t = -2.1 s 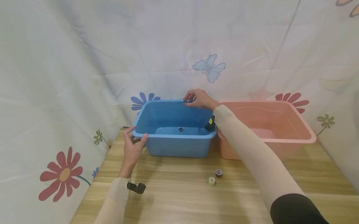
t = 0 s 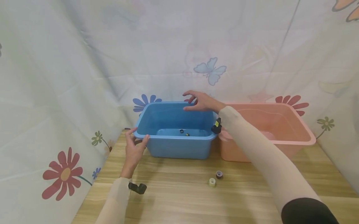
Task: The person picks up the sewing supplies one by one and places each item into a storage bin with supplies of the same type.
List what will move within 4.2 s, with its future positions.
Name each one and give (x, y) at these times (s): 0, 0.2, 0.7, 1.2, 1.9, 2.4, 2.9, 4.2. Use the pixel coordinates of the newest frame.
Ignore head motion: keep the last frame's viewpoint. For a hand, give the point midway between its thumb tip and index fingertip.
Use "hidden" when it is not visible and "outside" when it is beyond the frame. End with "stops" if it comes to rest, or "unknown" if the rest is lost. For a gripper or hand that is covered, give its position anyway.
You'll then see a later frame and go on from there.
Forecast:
right hand: (180, 103) (179, 103) (178, 104) (179, 107) (182, 111) (186, 113) (190, 116) (202, 130)

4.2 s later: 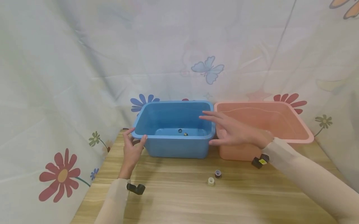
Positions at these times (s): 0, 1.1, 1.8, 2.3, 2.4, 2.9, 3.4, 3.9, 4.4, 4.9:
right hand: (200, 129) (210, 143) (214, 156) (214, 162) (214, 163) (214, 165) (212, 167) (212, 170) (213, 172) (214, 173)

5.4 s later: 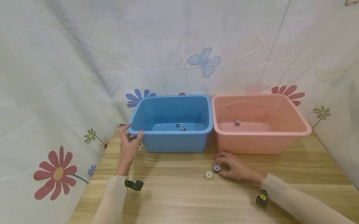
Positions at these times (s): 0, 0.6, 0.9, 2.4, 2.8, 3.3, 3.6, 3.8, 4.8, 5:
dark purple thread spool: (217, 169) (217, 168) (218, 167) (218, 165) (218, 164) (218, 161) (219, 160) (219, 159) (218, 149) (219, 147)
right hand: (212, 168) (212, 168) (212, 167) (213, 165) (212, 163) (213, 160) (213, 158) (213, 157) (213, 149) (213, 148)

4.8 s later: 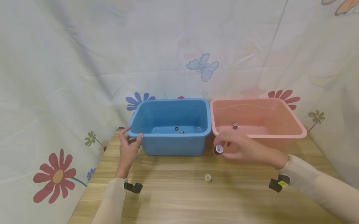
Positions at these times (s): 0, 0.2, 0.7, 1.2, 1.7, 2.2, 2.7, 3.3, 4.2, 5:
dark purple thread spool: (218, 150) (219, 147) (223, 137) (226, 128) (230, 121) (232, 115) (234, 110) (238, 105) (244, 100) (245, 101)
right hand: (212, 150) (212, 149) (216, 138) (221, 129) (224, 123) (225, 117) (228, 113) (232, 107) (237, 103) (238, 103)

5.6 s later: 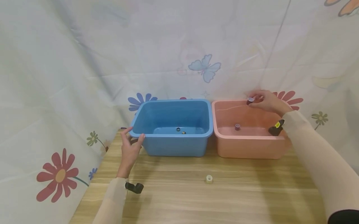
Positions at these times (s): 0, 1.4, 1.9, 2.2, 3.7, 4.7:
right hand: (243, 103) (242, 102) (240, 104) (238, 105) (235, 105) (232, 113)

